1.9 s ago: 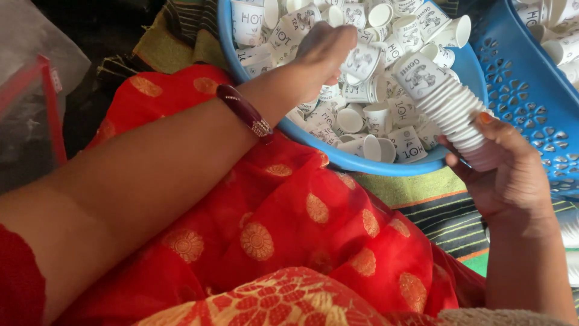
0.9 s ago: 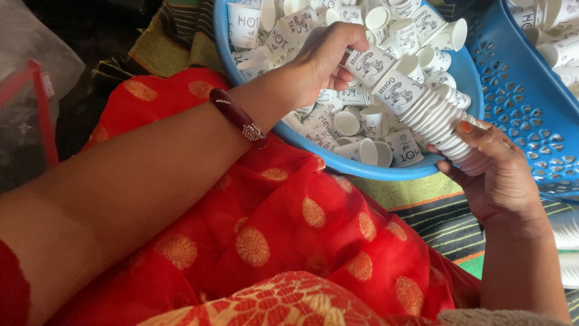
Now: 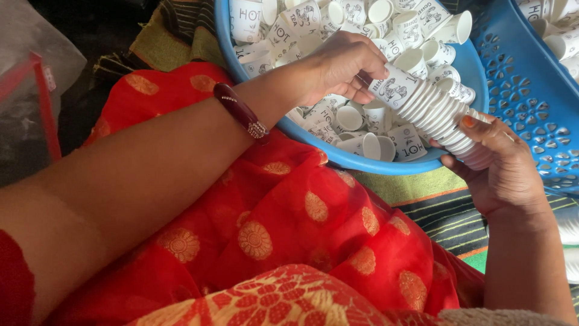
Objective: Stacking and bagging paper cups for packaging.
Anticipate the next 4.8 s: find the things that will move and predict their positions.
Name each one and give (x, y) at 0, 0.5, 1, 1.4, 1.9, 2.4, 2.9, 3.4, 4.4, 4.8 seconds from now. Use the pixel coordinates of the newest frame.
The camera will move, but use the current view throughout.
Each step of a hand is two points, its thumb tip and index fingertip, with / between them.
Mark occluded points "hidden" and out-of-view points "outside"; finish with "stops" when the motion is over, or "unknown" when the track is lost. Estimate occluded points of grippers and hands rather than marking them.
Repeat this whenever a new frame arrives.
white printed paper cup: hidden hidden hidden hidden (370, 138) (354, 91) (360, 63) (364, 60) (375, 64) (384, 69)
left hand: (384, 72)/(388, 71) (371, 64)/(375, 72) (336, 148)/(366, 135) (344, 159)/(361, 134) (350, 143)/(358, 121) (355, 71)/(355, 69) (353, 44)/(349, 48) (360, 40)/(363, 45) (373, 47)/(382, 47) (378, 49)/(386, 47)

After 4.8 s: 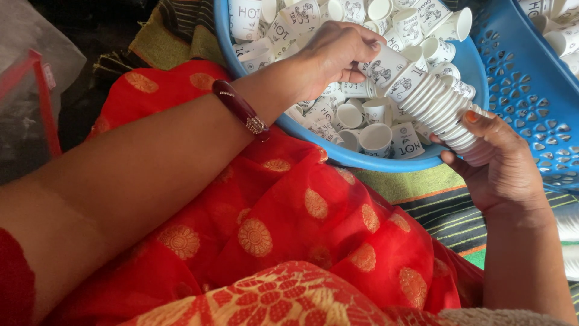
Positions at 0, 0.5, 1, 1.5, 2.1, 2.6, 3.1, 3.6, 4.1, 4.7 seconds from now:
white printed paper cup: (385, 67) (396, 75) (400, 72) (394, 80) (394, 78) (396, 76) (400, 74) (399, 77) (403, 85) hidden
white printed paper cup: (375, 140) (375, 140) (375, 140) (372, 147) (369, 96) (359, 77) (349, 57) (368, 59) (380, 71) (392, 75)
left hand: (378, 47)/(386, 44) (387, 58)/(396, 48) (366, 32)/(368, 55) (338, 160)/(364, 152) (367, 116)/(356, 92) (361, 77)/(324, 38) (358, 32)/(342, 44) (382, 29)/(368, 50) (390, 44)/(381, 59) (395, 48)/(388, 64)

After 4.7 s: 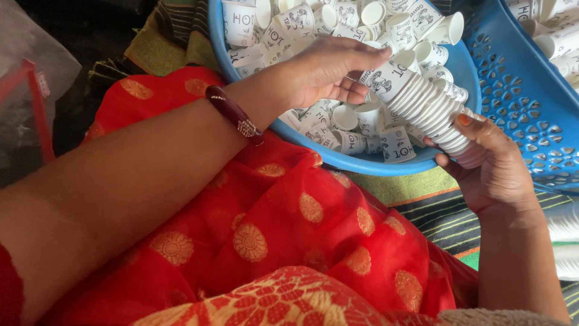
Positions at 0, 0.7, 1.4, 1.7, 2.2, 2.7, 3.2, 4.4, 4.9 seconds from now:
stack of nested paper cups: (427, 115) (424, 113) (422, 116) (424, 115) (424, 117) (423, 115) (420, 115) (418, 159) (464, 148)
white printed paper cup: hidden hidden (364, 125) (348, 122) (346, 98) (344, 73) (350, 69) (427, 92) (516, 91)
left hand: (389, 53)/(382, 68) (345, 149)/(355, 136) (337, 161)/(354, 147) (342, 113)/(351, 101) (324, 113)/(322, 90) (347, 52)/(337, 58) (366, 51)/(360, 64) (443, 89)/(431, 81) (374, 159)/(375, 126)
right hand: (467, 120)/(447, 112) (465, 118)/(445, 112) (461, 120)/(442, 115) (463, 122)/(442, 116) (465, 124)/(443, 117) (465, 122)/(443, 115) (462, 121)/(441, 116) (412, 217)/(427, 117) (429, 204)/(427, 148)

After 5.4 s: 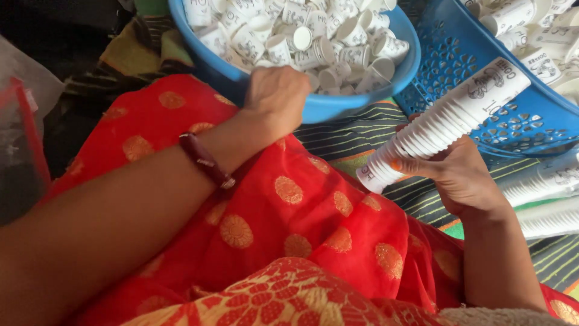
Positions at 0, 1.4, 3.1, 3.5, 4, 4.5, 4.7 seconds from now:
stack of nested paper cups: (441, 125) (403, 129) (380, 156) (374, 152) (373, 149) (371, 157) (368, 157)
white printed paper cup: (498, 84) (442, 106) (397, 139) (390, 137) (390, 135) (392, 141) (389, 141)
translucent bag with red zipper: (24, 122) (24, 122) hidden hidden hidden (12, 97) (30, 98)
left hand: (289, 104)/(291, 101) (348, 187)/(340, 155) unknown
right hand: (400, 161)/(408, 126) (364, 159)/(377, 141) (359, 157)/(370, 137) (351, 156)/(361, 139) (352, 155)/(363, 141) (365, 148)/(384, 124) (367, 148)/(383, 125)

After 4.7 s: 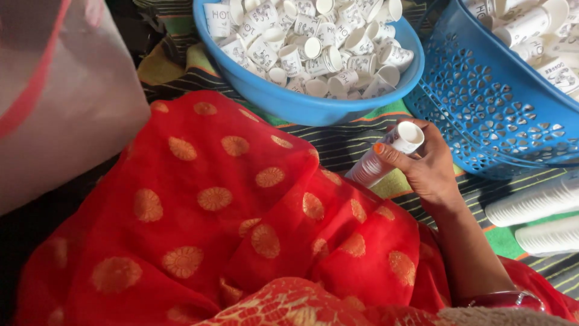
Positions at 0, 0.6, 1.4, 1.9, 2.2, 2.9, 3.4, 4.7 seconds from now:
translucent bag with red zipper: (63, 104) (75, 106) (115, 111) stops
clear plastic sleeve: hidden hidden (468, 74) (424, 46) (415, 47) (443, 67) (437, 56) (435, 65)
right hand: (381, 150)/(397, 128) (459, 117)/(469, 113) (533, 96)/(521, 87) (527, 95)/(520, 94) (520, 87)/(480, 100) (557, 83)/(526, 94) (506, 89)/(500, 89) (553, 97)/(545, 90)

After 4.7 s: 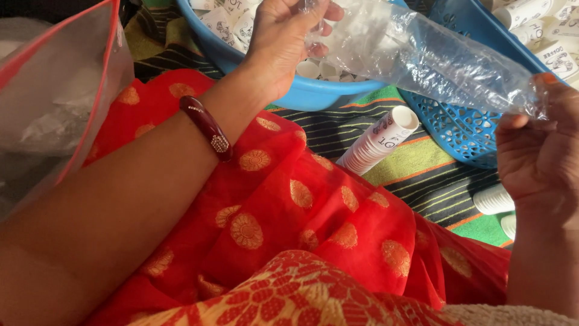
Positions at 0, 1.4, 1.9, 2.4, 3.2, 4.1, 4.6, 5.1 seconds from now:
clear plastic sleeve: (430, 56) (448, 78) (480, 45) (515, 73) (501, 83) (475, 119) (465, 99) (456, 86)
left hand: outside/(330, 6) (332, 14)/(327, 17) (382, 23)/(379, 32) (449, 86)/(460, 84) (438, 64)/(451, 80) (377, 110)/(380, 115) (366, 124)/(369, 126) (356, 138)/(355, 138)
right hand: (553, 89)/(544, 81) (568, 129)/(560, 128) unknown

